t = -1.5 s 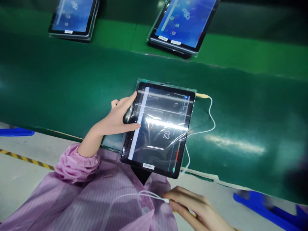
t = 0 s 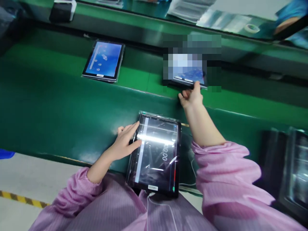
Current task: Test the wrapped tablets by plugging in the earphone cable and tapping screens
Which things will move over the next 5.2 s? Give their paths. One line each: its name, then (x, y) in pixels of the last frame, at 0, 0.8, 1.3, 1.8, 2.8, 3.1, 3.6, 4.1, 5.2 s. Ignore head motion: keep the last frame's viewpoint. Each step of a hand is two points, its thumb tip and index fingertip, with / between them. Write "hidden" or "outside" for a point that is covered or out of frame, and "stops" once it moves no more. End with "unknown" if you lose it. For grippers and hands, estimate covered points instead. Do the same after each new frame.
plastic-wrapped tablet: (155, 154) (167, 159) (166, 159) (169, 157) (160, 160) (139, 196) (96, 172) (72, 126) (173, 64)
plastic-wrapped tablet stack: (187, 69) (244, 134) (237, 132) (234, 134) stops
plastic-wrapped tablet: (104, 60) (104, 60) (104, 60) (104, 60) (104, 60) (104, 60) (104, 60) (149, 61) (184, 119)
white earphone cable: (189, 184) (189, 184) (189, 184) (189, 184) (192, 179) (179, 184) (155, 166) (141, 142) (154, 167)
left hand: (139, 139)/(140, 123) (135, 133)/(136, 119) (133, 132)/(135, 120) (134, 133)/(136, 120) (126, 179)/(126, 169) (109, 190)/(113, 182) (79, 181)/(86, 172) (65, 144)/(70, 141) (152, 112)/(154, 114)
right hand: (199, 80)/(192, 84) (268, 160)/(256, 160) (233, 134)/(214, 124) (264, 126)/(242, 117) (181, 125)/(174, 122) (165, 140)/(164, 138) (145, 94)/(139, 98) (146, 68)/(144, 72) (181, 159)/(172, 166)

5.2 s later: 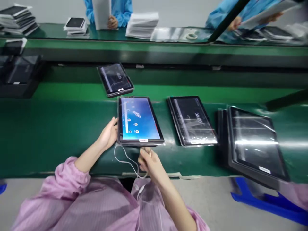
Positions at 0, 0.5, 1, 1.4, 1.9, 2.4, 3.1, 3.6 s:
plastic-wrapped tablet stack: (193, 121) (193, 121) (193, 121) (193, 121) (193, 121) (193, 121) (193, 121) (181, 127)
plastic-wrapped tablet: (140, 120) (121, 137) (121, 137) (121, 137) (122, 138) (126, 148) (196, 114) (185, 116)
white earphone cable: (129, 164) (192, 224) (166, 192) (134, 164) (131, 155) (152, 167) (204, 180) (184, 162)
left hand: (118, 119)/(124, 120) (107, 144)/(102, 134) (141, 159)/(140, 149) (110, 135)/(112, 129) (103, 133)/(104, 129) (110, 136)/(114, 137) (175, 101)/(177, 104) (165, 114)/(174, 118)
right hand: (139, 151)/(139, 159) (219, 214)/(218, 216) (172, 162)/(161, 157) (138, 128)/(134, 129) (148, 121)/(145, 126) (178, 132)/(173, 135) (229, 115)/(220, 120) (204, 111)/(197, 118)

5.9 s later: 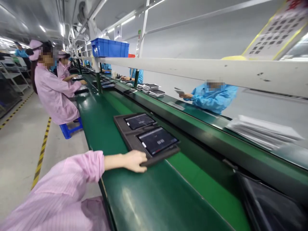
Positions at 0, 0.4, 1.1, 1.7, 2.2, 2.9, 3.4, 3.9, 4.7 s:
black foam tray with two tablets: (145, 135) (131, 189) (140, 203) (142, 177) (147, 171) (146, 180) (155, 215) (150, 212) (132, 215)
left hand: (146, 170)/(143, 166) outside (115, 167)/(117, 161) (145, 156)/(148, 149) (148, 152)/(152, 149) (147, 151)/(152, 150) unknown

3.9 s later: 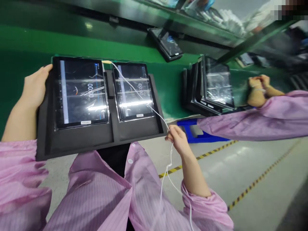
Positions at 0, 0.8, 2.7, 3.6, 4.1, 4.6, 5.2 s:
white earphone cable: (164, 122) (142, 132) hidden hidden hidden (115, 89) (112, 88)
black foam tray with two tablets: (106, 106) (115, 111) (114, 100) (115, 100) (114, 100) stops
right hand: (171, 128)/(170, 133) (127, 176)/(117, 160) unknown

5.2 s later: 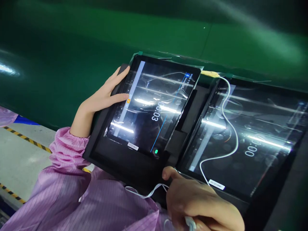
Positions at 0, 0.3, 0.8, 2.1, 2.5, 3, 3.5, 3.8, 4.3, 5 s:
white earphone cable: (221, 157) (221, 156) (221, 157) (161, 195) (179, 193) (178, 192) (175, 191) (176, 192) (177, 165) (178, 166)
black foam tray with two tablets: (184, 135) (184, 135) (184, 135) (178, 141) (172, 141) (171, 139) (170, 139) (171, 141) (180, 150) (180, 150)
right hand: outside/(171, 215) (167, 222)/(150, 212) (158, 208)/(144, 202) (170, 182)/(160, 171) (198, 76)/(192, 72) (195, 72)/(189, 76) (195, 70)/(189, 76) (255, 52)/(239, 56) outside outside

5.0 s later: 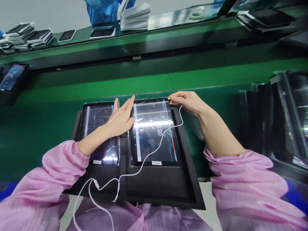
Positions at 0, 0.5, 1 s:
white earphone cable: (142, 166) (144, 168) (134, 175)
left hand: (130, 117)/(133, 97) (126, 122)/(133, 106) (123, 133)/(135, 122)
right hand: (167, 98)/(169, 98) (149, 157)/(136, 149) (101, 210)/(102, 198)

